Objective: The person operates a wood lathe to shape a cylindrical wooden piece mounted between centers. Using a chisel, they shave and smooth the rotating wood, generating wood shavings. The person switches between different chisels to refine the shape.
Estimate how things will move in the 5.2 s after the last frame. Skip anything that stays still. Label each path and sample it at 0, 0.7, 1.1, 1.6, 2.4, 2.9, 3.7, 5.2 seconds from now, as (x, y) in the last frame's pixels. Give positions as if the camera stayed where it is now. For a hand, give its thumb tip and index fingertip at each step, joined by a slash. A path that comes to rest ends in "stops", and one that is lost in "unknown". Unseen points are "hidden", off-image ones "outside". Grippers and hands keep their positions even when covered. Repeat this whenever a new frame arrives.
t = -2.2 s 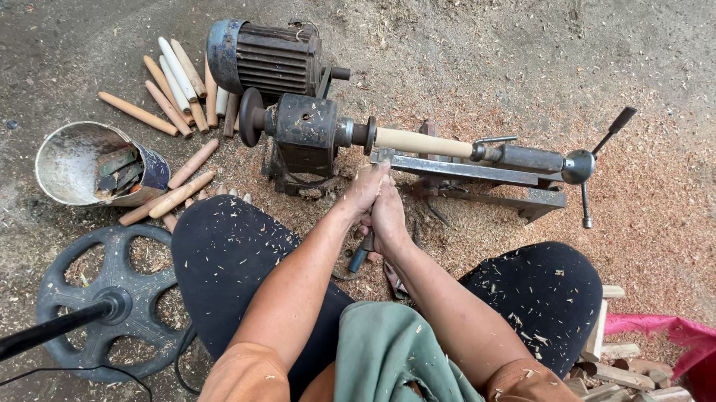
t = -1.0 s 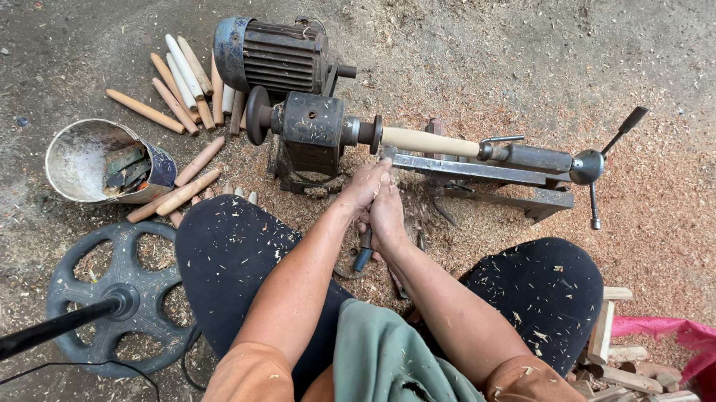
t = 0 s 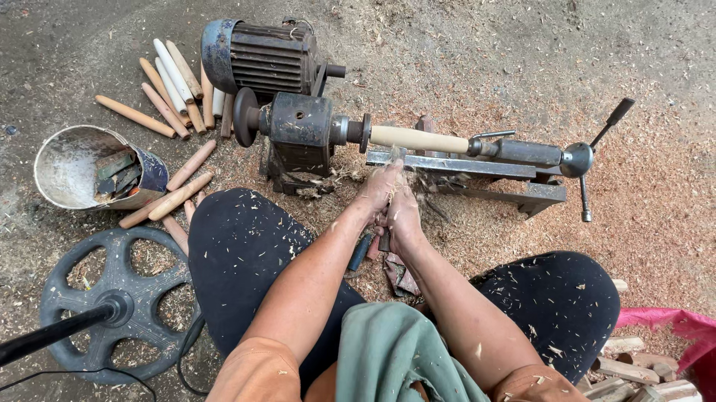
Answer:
flat chisel with dark metal handle: (392, 190) (389, 186) (383, 184) (370, 186) (362, 188) (378, 189) (402, 191) (364, 184)
left hand: (399, 162)/(403, 185) (392, 157)/(395, 185) (385, 158)/(393, 177) (374, 159)/(381, 171) (365, 162)/(371, 178) (380, 168)/(389, 182) (406, 168)/(406, 189) (370, 157)/(375, 180)
right hand: (398, 180)/(382, 182) (393, 178)/(376, 180) (386, 179)/(370, 179) (376, 178)/(361, 184) (367, 181)/(352, 188) (385, 183)/(371, 190) (409, 190)/(393, 192) (368, 179)/(354, 186)

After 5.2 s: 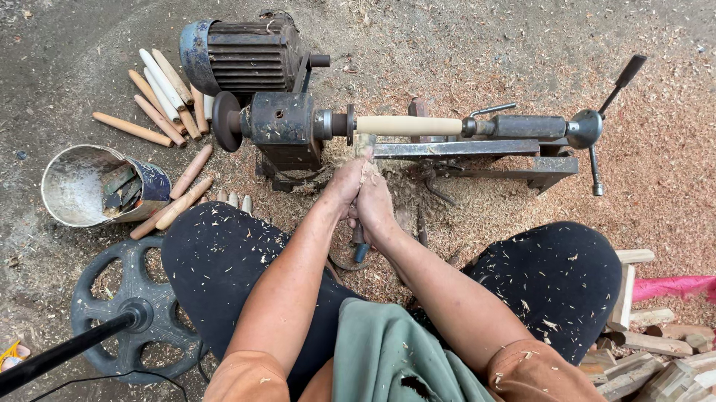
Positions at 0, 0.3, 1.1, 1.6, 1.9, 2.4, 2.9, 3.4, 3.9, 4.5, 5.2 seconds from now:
flat chisel with dark metal handle: (362, 179) (359, 175) (375, 181) (400, 179) (408, 180) (430, 177) (456, 178) (486, 187) (440, 222) (425, 231) (425, 231)
chisel with blue handle: (362, 246) (362, 246) (362, 246) (362, 246) (362, 246) (362, 246) (362, 246) (362, 246) (362, 246) (360, 239) (404, 202)
left hand: (366, 150)/(375, 173) (363, 152)/(374, 170) (371, 157)/(382, 173) (391, 158)/(397, 180) (392, 169)/(400, 182) (409, 156)/(417, 169) (430, 152)/(434, 182) (444, 146)/(455, 172) (393, 187)/(377, 217) (378, 180)/(366, 200) (407, 176)/(414, 193)
right hand: (365, 174)/(352, 182) (358, 172)/(349, 184) (373, 179)/(360, 184) (393, 181)/(380, 186) (398, 181)/(384, 188) (417, 174)/(400, 183) (438, 179)/(425, 187) (456, 161)/(443, 185) (421, 224)/(428, 227) (353, 241)/(363, 236) (404, 203)/(400, 203)

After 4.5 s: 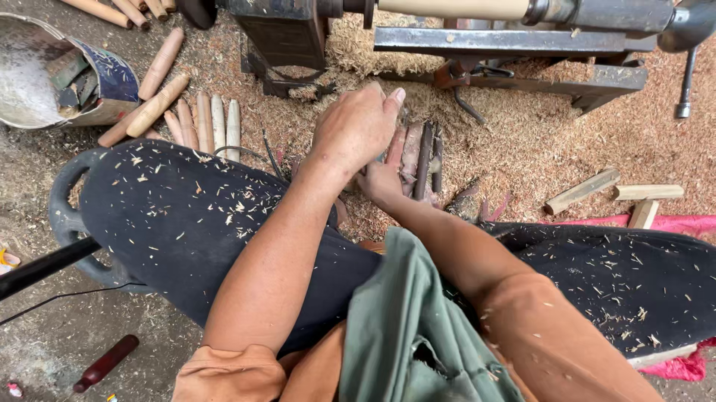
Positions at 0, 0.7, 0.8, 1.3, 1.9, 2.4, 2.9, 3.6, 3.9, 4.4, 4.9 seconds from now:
chisel with blue handle: (365, 170) (445, 125) (444, 107) (441, 96) (428, 96) (409, 95) (393, 91) (421, 95) (431, 105) (445, 100) (449, 106)
left hand: (397, 95)/(378, 121) (437, 91)/(441, 115) (437, 78)/(436, 103) (421, 67)/(435, 94) (415, 62)/(431, 91) (401, 61)/(416, 86) (387, 55)/(401, 82) (408, 65)/(423, 94) (442, 107)/(419, 119) (459, 98)/(441, 99) (460, 104)/(440, 111)
right hand: (355, 171)/(366, 166) (428, 127)/(422, 128) (432, 114)/(430, 115) (437, 81)/(414, 99) (429, 82)/(407, 100) (412, 76)/(387, 92) (394, 77)/(371, 86) (416, 91)/(393, 108) (451, 123)/(465, 128) (455, 121)/(474, 138) (441, 131)/(459, 134)

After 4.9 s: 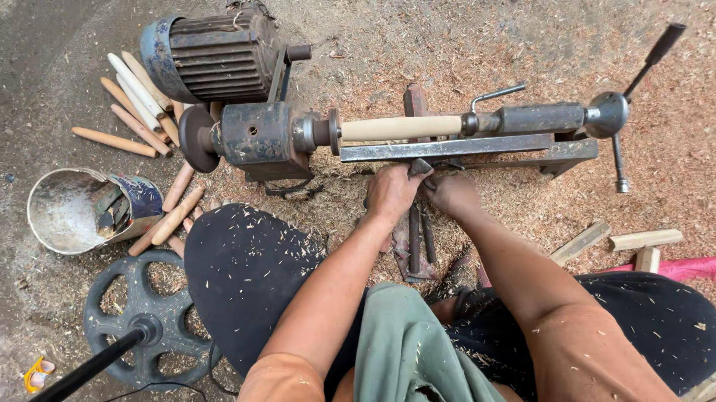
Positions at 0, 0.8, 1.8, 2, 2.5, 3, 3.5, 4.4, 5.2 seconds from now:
chisel with blue handle: (405, 188) (429, 195) (405, 187) (399, 183) (381, 183) (399, 183) (430, 182) (449, 186) (469, 182)
left hand: (429, 171)/(414, 176) (436, 157)/(439, 175) (395, 145)/(411, 173) (391, 145)/(404, 169) (376, 143)/(396, 165) (396, 146)/(406, 177) (421, 143)/(439, 168) (435, 145)/(455, 164) (448, 144)/(471, 163)
right hand: (423, 188)/(442, 187) (451, 171)/(428, 182) (407, 157)/(389, 174) (402, 157)/(385, 170) (387, 158)/(370, 167) (405, 162)/(388, 172) (436, 158)/(418, 170) (452, 153)/(439, 169) (467, 151)/(457, 173)

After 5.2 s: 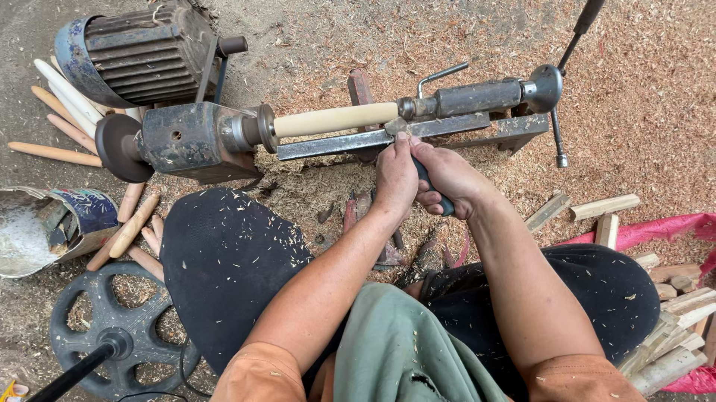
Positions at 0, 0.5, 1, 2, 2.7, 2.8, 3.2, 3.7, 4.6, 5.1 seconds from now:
chisel with blue handle: (421, 170) (408, 172) (387, 174) (348, 179) (327, 181) (323, 180) (312, 179) (312, 182) (330, 184) (342, 182)
left hand: (398, 133)/(425, 150) (392, 132)/(415, 154) (374, 134)/(398, 156) (336, 139)/(359, 161) (314, 142)/(335, 161) (310, 140)/(333, 159) (303, 139)/(326, 159) (303, 139)/(329, 159) (325, 146)/(344, 170) (336, 150)/(355, 168)
right hand: (414, 139)/(406, 162) (405, 138)/(397, 167) (385, 143)/(372, 166) (346, 155)/(332, 170) (326, 159)/(311, 171) (322, 158)/(308, 172) (315, 159)/(300, 171) (312, 154)/(298, 166) (333, 167)/(319, 175) (343, 174)/(329, 179)

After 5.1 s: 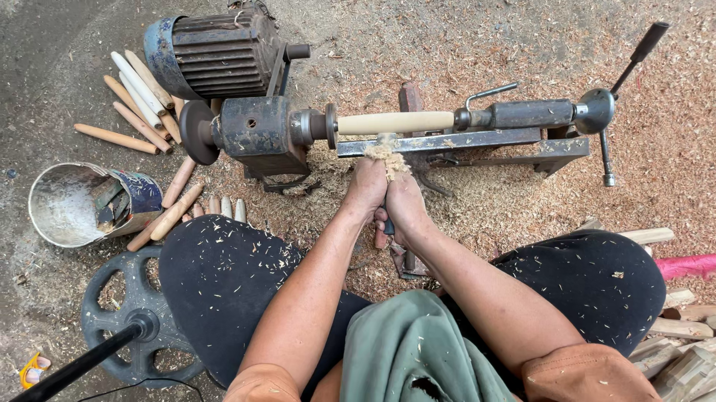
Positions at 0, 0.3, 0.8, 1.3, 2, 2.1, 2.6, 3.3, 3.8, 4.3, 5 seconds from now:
chisel with blue handle: (387, 185) (399, 185) (414, 184) (432, 182) (451, 180) (450, 180) (450, 178) (430, 178) (417, 176) (411, 176) (390, 178)
left hand: (384, 154)/(399, 173) (393, 153)/(411, 170) (409, 146)/(427, 166) (425, 147)/(434, 173) (438, 142)/(453, 166) (439, 143)/(453, 167) (438, 137)/(455, 165) (423, 139)/(436, 168) (411, 136)/(423, 171) (404, 136)/(416, 171) (383, 137)/(399, 165)
right hand: (390, 177)/(375, 181) (402, 171)/(386, 177) (418, 162)/(402, 169) (436, 163)/(426, 177) (454, 153)/(445, 176) (454, 154)/(445, 176) (451, 150)/(442, 173) (434, 150)/(418, 171) (420, 154)/(405, 170) (411, 155)/(396, 170) (392, 155)/(375, 172)

